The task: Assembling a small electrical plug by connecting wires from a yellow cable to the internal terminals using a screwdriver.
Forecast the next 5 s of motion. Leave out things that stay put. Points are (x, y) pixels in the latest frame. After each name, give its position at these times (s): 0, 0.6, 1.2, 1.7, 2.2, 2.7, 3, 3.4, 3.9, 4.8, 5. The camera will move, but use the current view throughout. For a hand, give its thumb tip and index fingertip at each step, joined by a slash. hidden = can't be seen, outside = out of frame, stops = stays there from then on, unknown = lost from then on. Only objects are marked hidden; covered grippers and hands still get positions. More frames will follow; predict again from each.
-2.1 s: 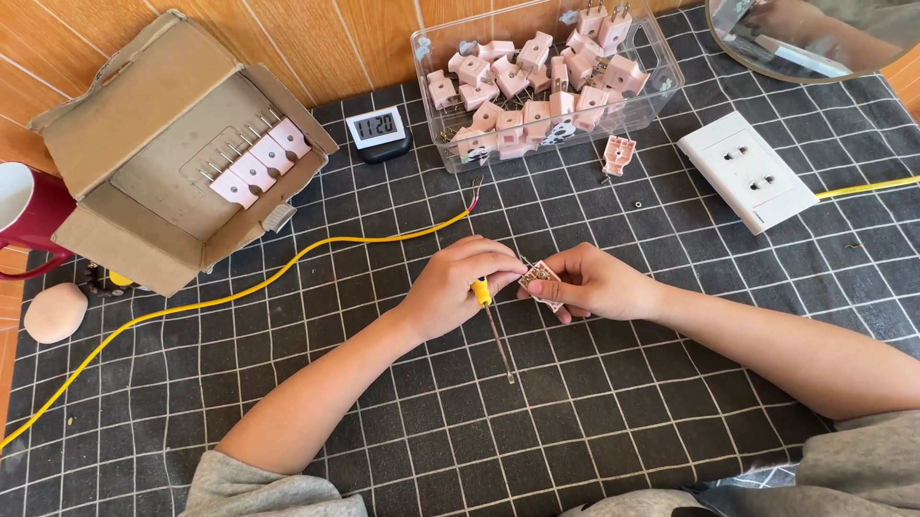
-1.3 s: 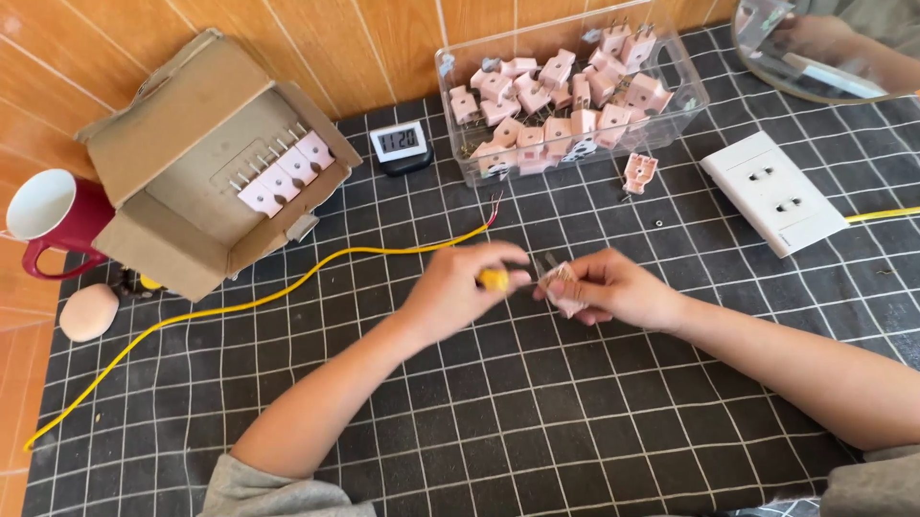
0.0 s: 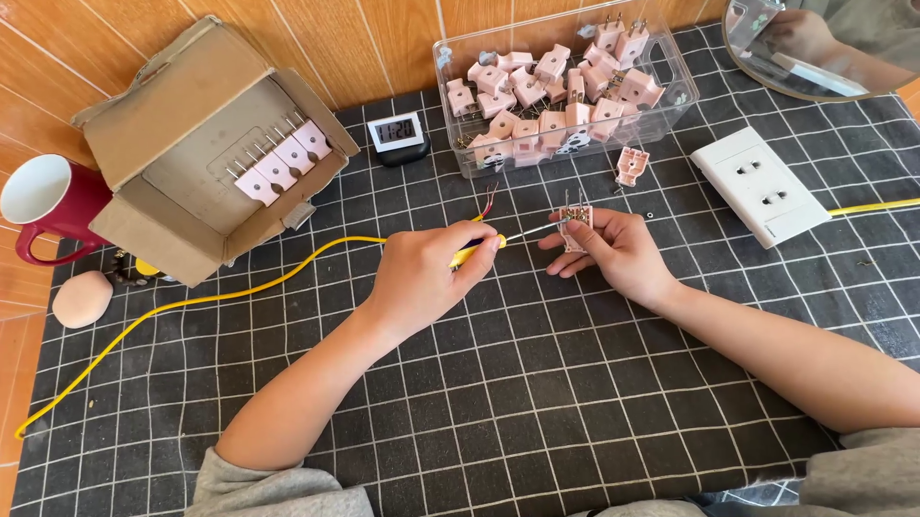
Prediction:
yellow-handled screwdriver: (499, 243) (524, 249) (517, 245) (522, 245) (530, 242) (507, 241) (506, 243) (506, 242) (497, 235) (499, 227) (499, 227)
pink plug body with prongs: (576, 227) (575, 230) (573, 230) (571, 232) (585, 222) (655, 153) (657, 153) (655, 153) (630, 173) (589, 225) (579, 239)
pink plug cover: (631, 165) (631, 165) (631, 165) (631, 165) (631, 165) (631, 165) (628, 164) (617, 174) (601, 200) (524, 276) (518, 273)
left hand: (493, 246)/(494, 238) (512, 262)/(512, 247) (516, 257)/(509, 225) (515, 264)/(513, 266) (505, 255)/(521, 251) (494, 252)/(496, 242) (494, 252)/(498, 240) (492, 250)/(498, 237) (487, 247)/(490, 233) (535, 303)/(522, 279) (534, 291)/(532, 251)
right hand: (571, 222)/(548, 221) (569, 229)/(552, 228) (565, 227)/(554, 241) (562, 231)/(555, 253) (576, 220)/(571, 247) (647, 145)/(637, 157) (650, 144)/(633, 152) (650, 143)/(634, 153) (623, 161)/(605, 173) (587, 213)/(566, 226) (576, 230)/(555, 242)

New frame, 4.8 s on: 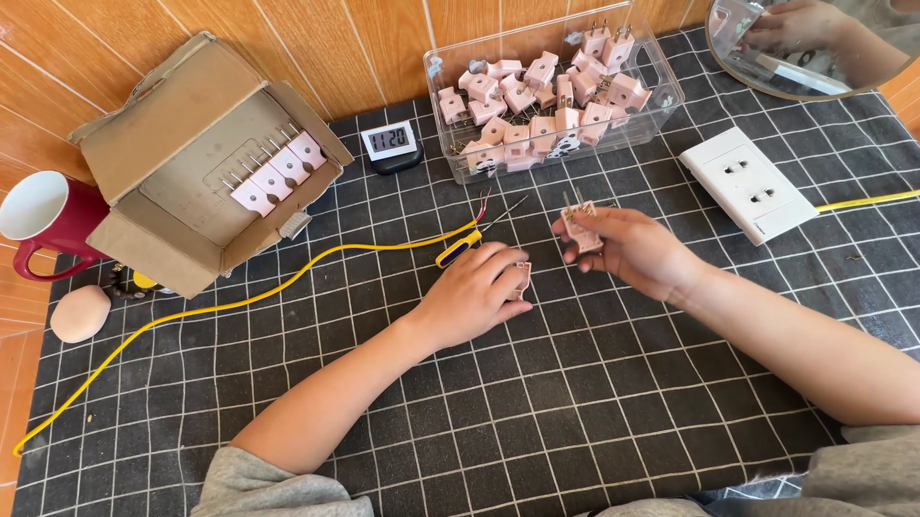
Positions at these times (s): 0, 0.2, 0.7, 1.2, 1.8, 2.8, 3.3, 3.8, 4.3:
pink plug body with prongs: (582, 227) (573, 241) (563, 253) (560, 257) (547, 267) (616, 218) (589, 224) (541, 299) (568, 245)
pink plug cover: (519, 279) (512, 276) (529, 267) (526, 258) (534, 269) (615, 222) (586, 227) (538, 304) (565, 247)
left hand: (532, 306)/(518, 282) (530, 294)/(527, 254) (529, 294)/(524, 242) (525, 289)/(519, 233) (531, 293)/(534, 243) (514, 273)/(524, 244) (511, 273)/(524, 246) (505, 267)/(518, 245) (527, 296)/(542, 282)
right hand: (580, 215)/(559, 228) (569, 232)/(549, 245) (557, 247)/(538, 261) (548, 253)/(536, 270) (555, 249)/(518, 257) (612, 236)/(632, 228) (583, 237)/(603, 224) (535, 314)/(527, 294) (560, 240)/(542, 242)

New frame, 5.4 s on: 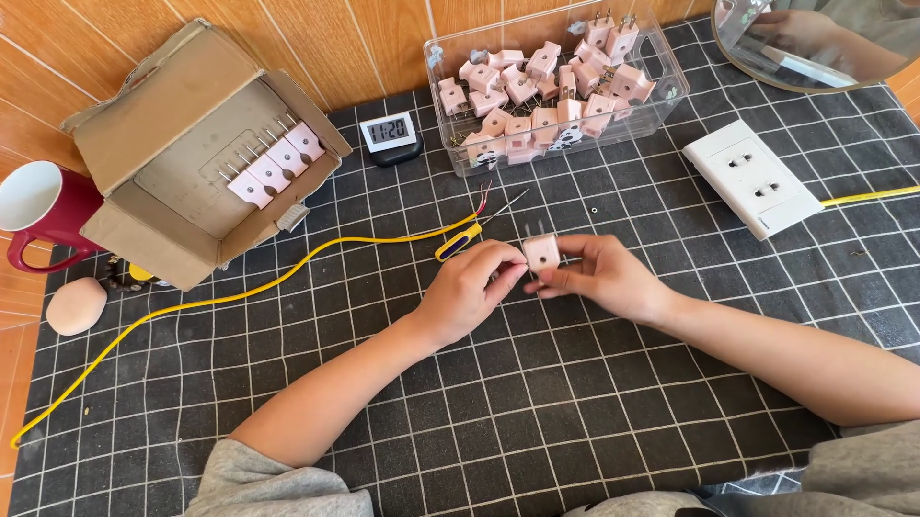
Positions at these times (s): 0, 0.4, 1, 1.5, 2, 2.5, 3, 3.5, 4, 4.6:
pink plug body with prongs: (542, 251) (538, 263) (534, 273) (526, 265) (530, 272) (538, 283) (540, 291) (529, 274) (536, 284) (532, 275)
pink plug cover: (542, 256) (533, 264) (529, 274) (520, 266) (524, 273) (531, 285) (533, 293) (522, 275) (529, 286) (529, 278)
tiny metal nut: (594, 210) (594, 210) (594, 210) (581, 230) (568, 250) (554, 270) hidden hidden hidden hidden
left hand: (521, 267)/(521, 264) (535, 279)/(537, 275) (535, 281)/(517, 221) (524, 269)/(505, 213) (528, 275)/(516, 223) (539, 290)/(523, 227) (539, 295)/(529, 228) (526, 273)/(514, 214) (534, 285)/(523, 221) (536, 282)/(516, 219)
right hand: (537, 279)/(523, 254) (531, 293)/(521, 263) (531, 303)/(520, 274) (600, 228)/(595, 221) (594, 223)/(590, 222) (550, 281)/(560, 254) (542, 294)/(553, 266) (543, 297)/(546, 263) (543, 289)/(549, 262) (536, 301)/(539, 251)

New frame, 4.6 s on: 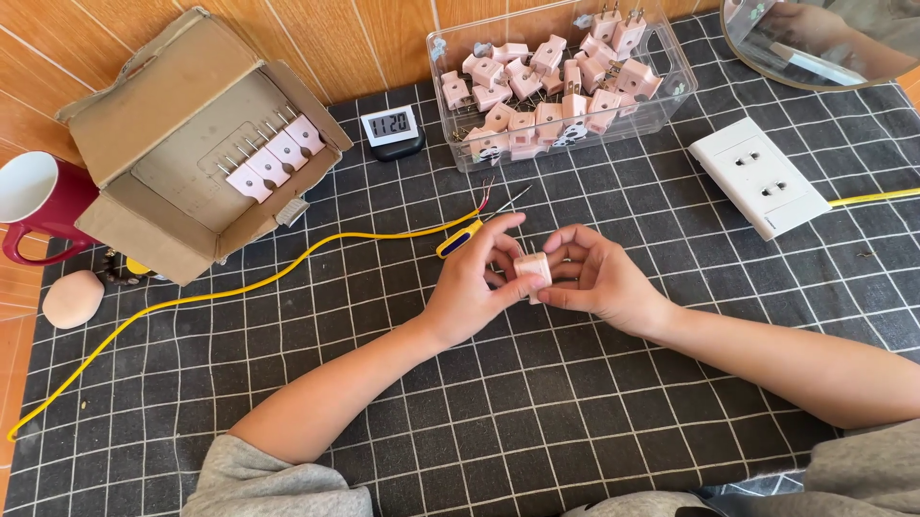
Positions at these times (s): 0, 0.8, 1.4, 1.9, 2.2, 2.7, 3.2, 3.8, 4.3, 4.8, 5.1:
yellow-handled screwdriver: (477, 225) (472, 209) (493, 262) (504, 267) (503, 267) (503, 273) (506, 256) (503, 257) (516, 264) (498, 264) (493, 260)
pink plug body with prongs: (533, 274) (554, 241) (552, 242) (551, 241) (550, 242) (552, 238) (554, 230) stops
pink plug cover: (530, 277) (552, 243) (550, 245) (549, 244) (549, 244) (548, 240) (550, 233) stops
left hand: (538, 281)/(518, 217) (457, 219)/(469, 200) (496, 268)/(484, 267) (504, 274)/(499, 273) (501, 272)/(497, 275) (515, 281)/(510, 280) (501, 268)/(498, 255) (500, 268)/(495, 252) (538, 284)/(536, 269) (508, 273)/(516, 253) (500, 262)/(499, 235)
right hand: (538, 301)/(541, 250) (553, 257)/(553, 220) (551, 259)/(551, 223) (549, 260)/(551, 223) (549, 260)/(551, 224) (544, 263)/(554, 223) (546, 252)/(555, 214) stops

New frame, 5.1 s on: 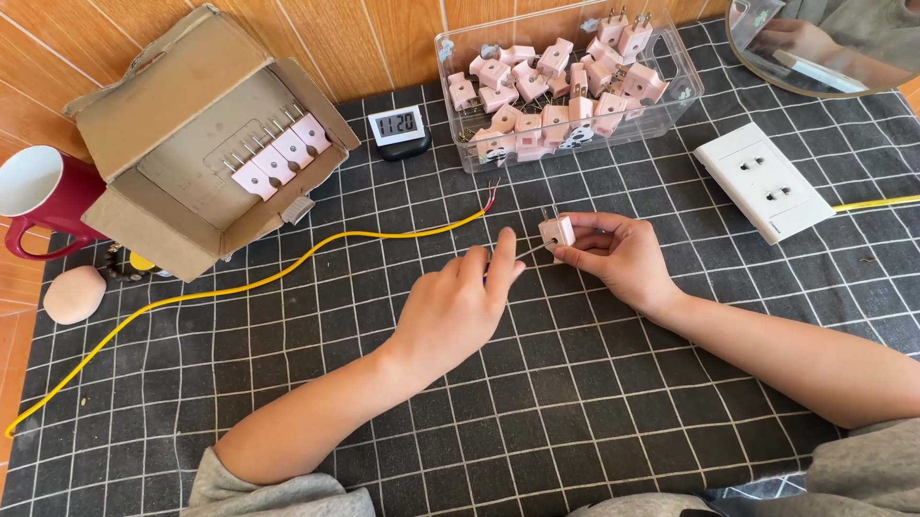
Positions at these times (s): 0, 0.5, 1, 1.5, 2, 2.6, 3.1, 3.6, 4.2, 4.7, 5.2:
yellow-handled screwdriver: (506, 263) (520, 271) (530, 266) (500, 268) (512, 263) (513, 248) (519, 270) (515, 253) (508, 268) (516, 267) (512, 276)
pink plug body with prongs: (558, 234) (558, 234) (558, 236) (556, 238) (558, 234) (591, 204) (597, 213) (606, 208) (600, 229) (582, 236) (596, 242)
pink plug cover: (553, 237) (554, 237) (554, 239) (552, 241) (553, 237) (589, 207) (593, 216) (598, 211) (593, 230) (576, 239) (590, 243)
small metal screw: (553, 240) (555, 240) (554, 242) (552, 243) (553, 240) (591, 204) (593, 216) (592, 214) hidden hidden hidden
left hand: (510, 265)/(510, 238) (525, 284)/(560, 257) (533, 290)/(567, 276) (521, 274)/(515, 239) (508, 275)/(511, 259) (496, 272)/(510, 237) (502, 290)/(519, 262) (505, 255)/(525, 251) (510, 260)/(536, 276) (513, 278)/(513, 267) (521, 286)/(537, 278)
right hand: (552, 255)/(558, 219) (556, 254)/(561, 217) (554, 256)/(559, 219) (553, 256)/(559, 222) (554, 255)/(562, 218) (607, 211)/(581, 189) (607, 231)/(583, 189) (602, 237)/(606, 186) (588, 265)/(593, 209) (577, 271)/(573, 227) (590, 281)/(584, 231)

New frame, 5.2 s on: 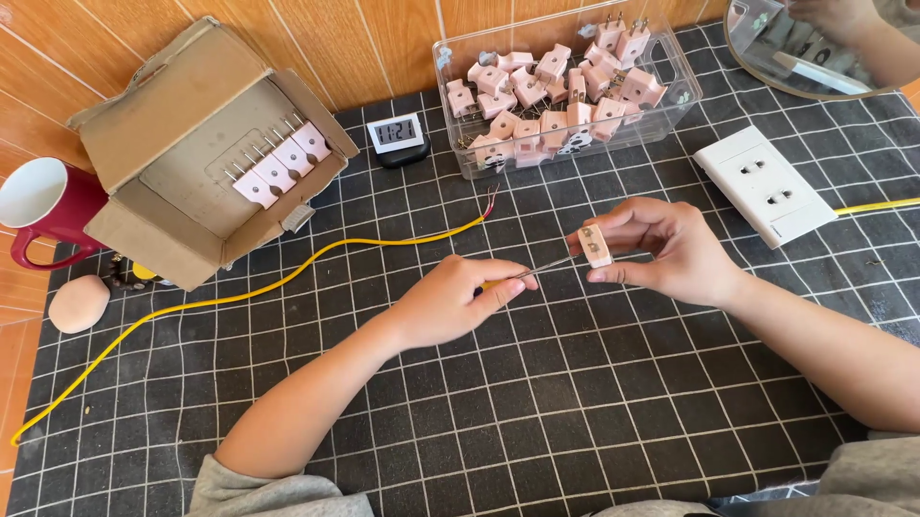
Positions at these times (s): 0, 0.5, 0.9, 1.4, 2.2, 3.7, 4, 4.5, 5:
yellow-handled screwdriver: (510, 280) (515, 278) (518, 276) (516, 250) (516, 267) stops
pink plug body with prongs: (595, 246) (595, 239) (585, 250) (592, 206) (547, 273) (234, 204) stops
pink plug cover: (589, 247) (589, 240) (579, 253) (586, 208) (542, 276) (234, 204) stops
left hand: (520, 290)/(537, 282) (529, 282)/(539, 272) (517, 285)/(525, 278) (518, 268)/(517, 247) (537, 281)/(534, 250) (243, 217)/(220, 152) (370, 167)/(370, 161) (486, 91)/(499, 86) (509, 58)/(503, 42)
right hand: (589, 284)/(584, 235) (587, 273)/(583, 225) (584, 286)/(573, 238) (582, 237)/(586, 192) (554, 284)/(537, 259) (554, 288)/(540, 275) stops

